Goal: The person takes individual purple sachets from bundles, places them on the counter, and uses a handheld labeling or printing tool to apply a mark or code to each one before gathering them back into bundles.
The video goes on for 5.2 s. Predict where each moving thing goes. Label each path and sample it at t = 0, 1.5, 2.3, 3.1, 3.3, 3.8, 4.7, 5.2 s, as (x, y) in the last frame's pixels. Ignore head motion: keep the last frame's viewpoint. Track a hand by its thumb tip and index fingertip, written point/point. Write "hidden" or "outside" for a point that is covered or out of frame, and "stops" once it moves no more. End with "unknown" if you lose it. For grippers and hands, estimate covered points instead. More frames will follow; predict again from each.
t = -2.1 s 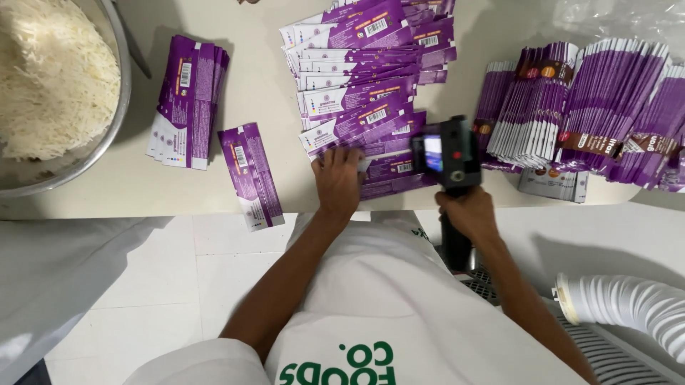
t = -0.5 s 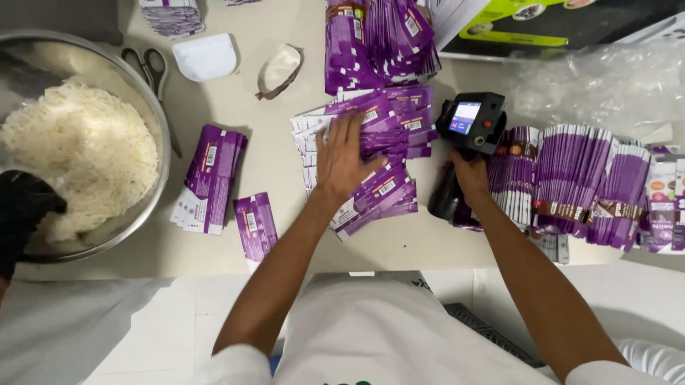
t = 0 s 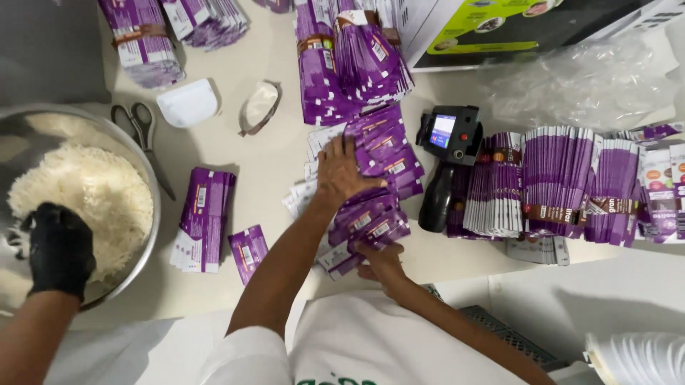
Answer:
thick bundle of purple sachets: (362, 187) (372, 170) (363, 255) (350, 207) (358, 226) (353, 179) (322, 181) (334, 186)
brown band loop: (260, 107) (260, 107) (260, 107) (260, 107) (260, 107) (260, 107) (287, 166) (279, 181)
left hand: (385, 186)/(349, 137) (376, 229)/(358, 180) (348, 181)/(392, 194) (331, 235)/(328, 213) (322, 226)/(335, 207) (359, 215)/(335, 195) (281, 168)/(293, 171) (261, 190)/(271, 184)
right hand: (357, 242)/(394, 247) (378, 220)/(389, 169) (372, 248)/(351, 240) (352, 223)/(402, 153) (341, 238)/(342, 202) (322, 189)/(338, 163) (308, 194)/(317, 160) (327, 202)/(318, 172)

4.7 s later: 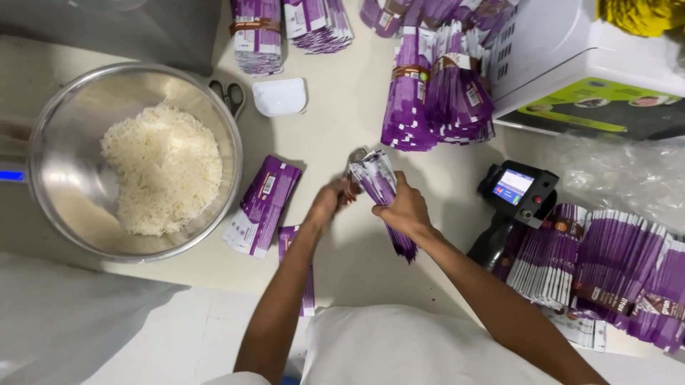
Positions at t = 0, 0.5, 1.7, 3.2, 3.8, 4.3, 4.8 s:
black handheld inkjet printer: (511, 211) (511, 211) (511, 211) (512, 214) (540, 257) (490, 267) (459, 263)
thick bundle of purple sachets: (385, 201) (388, 207) (354, 147) stops
brown band loop: (352, 176) (340, 189) (357, 134) stops
thin stack of purple sachets: (262, 205) (262, 205) (261, 202) (429, 269) (430, 269) (414, 280) (414, 280)
left hand: (347, 178)/(356, 182) (324, 193)/(332, 189) (278, 194)/(271, 178) (416, 273)/(415, 230) (397, 274)/(389, 262) stops
right hand: (373, 211)/(388, 181) (378, 221)/(380, 190) (372, 171)/(390, 157) (483, 217)/(483, 225) (522, 281)/(508, 280) (475, 290)/(486, 298) (451, 287)/(462, 282)

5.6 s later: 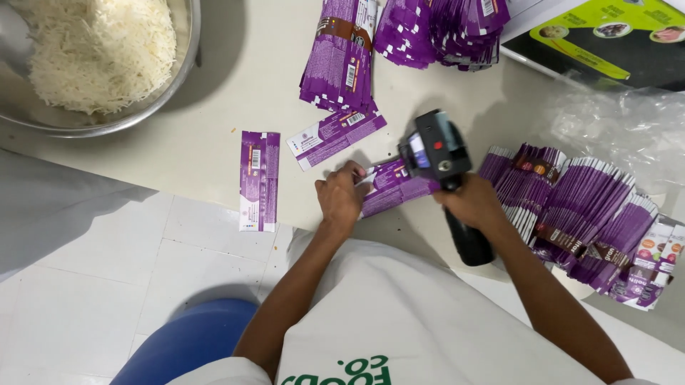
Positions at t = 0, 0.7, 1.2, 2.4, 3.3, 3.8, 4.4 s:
black handheld inkjet printer: (444, 171) (452, 168) (425, 180) (420, 187) (470, 175) (449, 178) (455, 178)
left hand: (368, 187)/(361, 179) (362, 177)/(358, 172) (367, 188)/(362, 175) (367, 191)/(359, 181) (348, 171)/(340, 162) (365, 183)/(360, 175) (365, 184)/(362, 179)
right hand: (429, 200)/(439, 196) (436, 197)/(446, 196) (412, 207)/(423, 204) (410, 213)/(423, 209) (445, 200)/(463, 195) (428, 204)/(443, 201) (437, 204)/(447, 202)

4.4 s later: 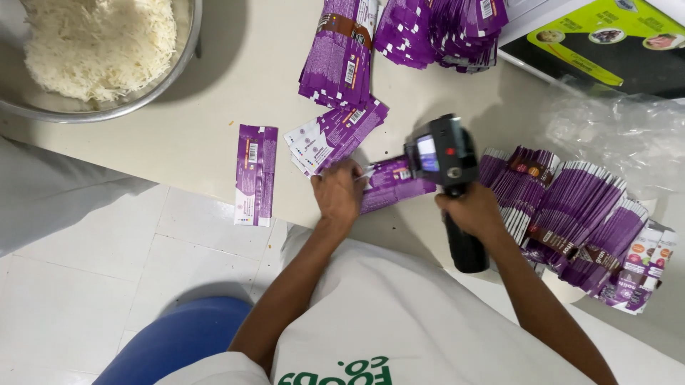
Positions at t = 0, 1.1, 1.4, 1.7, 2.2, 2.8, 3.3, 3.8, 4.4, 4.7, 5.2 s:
black handheld inkjet printer: (451, 176) (426, 183) (457, 175) (426, 184) (416, 183) (468, 177) (438, 178) (417, 181) (414, 182) (466, 171) (430, 181)
left hand: (362, 182)/(358, 177) (367, 191)/(359, 182) (336, 163)/(327, 147) (364, 183)/(359, 175) (368, 185)/(361, 169) (347, 167)/(344, 158) (363, 183)/(360, 176) (365, 184)/(358, 170) (365, 188)/(359, 174) (358, 178)/(353, 172) (365, 187)/(360, 180)
right hand: (432, 203)/(442, 201) (415, 211)/(426, 209) (435, 206)/(444, 206) (413, 209)/(424, 209) (406, 208)/(415, 208) (447, 203)/(459, 204) (422, 204)/(433, 204) (408, 205)/(417, 204) (405, 210)/(416, 208) (445, 197)/(458, 195) (419, 205)/(430, 201)

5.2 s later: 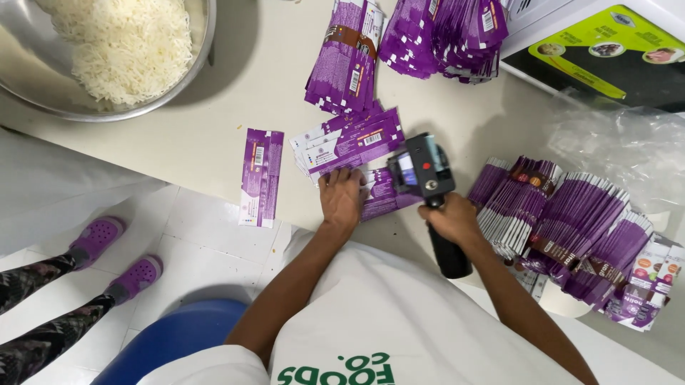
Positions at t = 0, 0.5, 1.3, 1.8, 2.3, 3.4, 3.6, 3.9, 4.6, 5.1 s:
black handheld inkjet printer: (430, 188) (419, 196) (438, 186) (417, 190) (424, 189) (448, 184) (470, 186) (477, 192) (486, 187) (438, 195)
loose bunch of purple sachets: (347, 140) (347, 140) (347, 140) (347, 140) (347, 140) (347, 140) (347, 140) (360, 136) (280, 63) (271, 76)
left hand: (367, 193)/(362, 185) (367, 197)/(360, 187) (364, 193)/(360, 184) (366, 194)/(359, 175) (370, 192)/(369, 176) (366, 191)/(362, 178) (363, 188)/(361, 176) (353, 165)/(327, 121) (293, 93)/(264, 76) (373, 194)/(361, 181)
right hand: (419, 212)/(431, 208) (411, 219)/(423, 219) (425, 212)/(434, 213) (408, 214)/(419, 213) (412, 214)/(422, 214) (430, 212)/(441, 208) (447, 210)/(463, 207) (452, 218)/(467, 211) (456, 209)/(473, 208) (425, 220)/(435, 220)

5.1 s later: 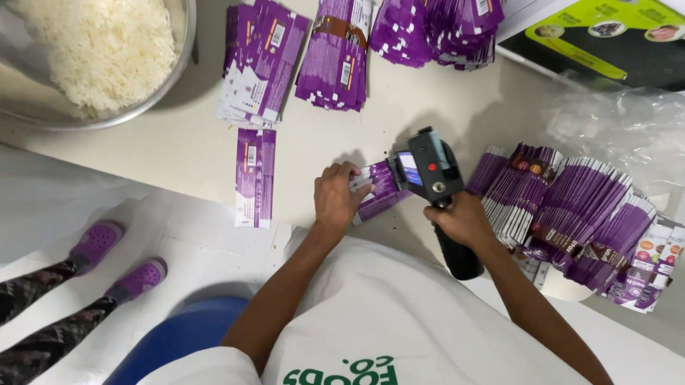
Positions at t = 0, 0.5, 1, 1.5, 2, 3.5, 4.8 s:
black handheld inkjet printer: (437, 187) (454, 173) (422, 188) (452, 175) (460, 167) (442, 174) (432, 179)
left hand: (370, 189)/(358, 176) (362, 190)/(356, 188) (368, 197)/(359, 187) (326, 171)/(312, 157) (354, 190)/(346, 178) (345, 177)/(338, 164) (354, 177)/(350, 163)
right hand: (424, 213)/(435, 213) (440, 200)/(450, 195) (415, 211)/(426, 205) (439, 205)/(448, 201) (443, 195)/(456, 194) (431, 201)/(440, 200) (420, 204)/(429, 204)

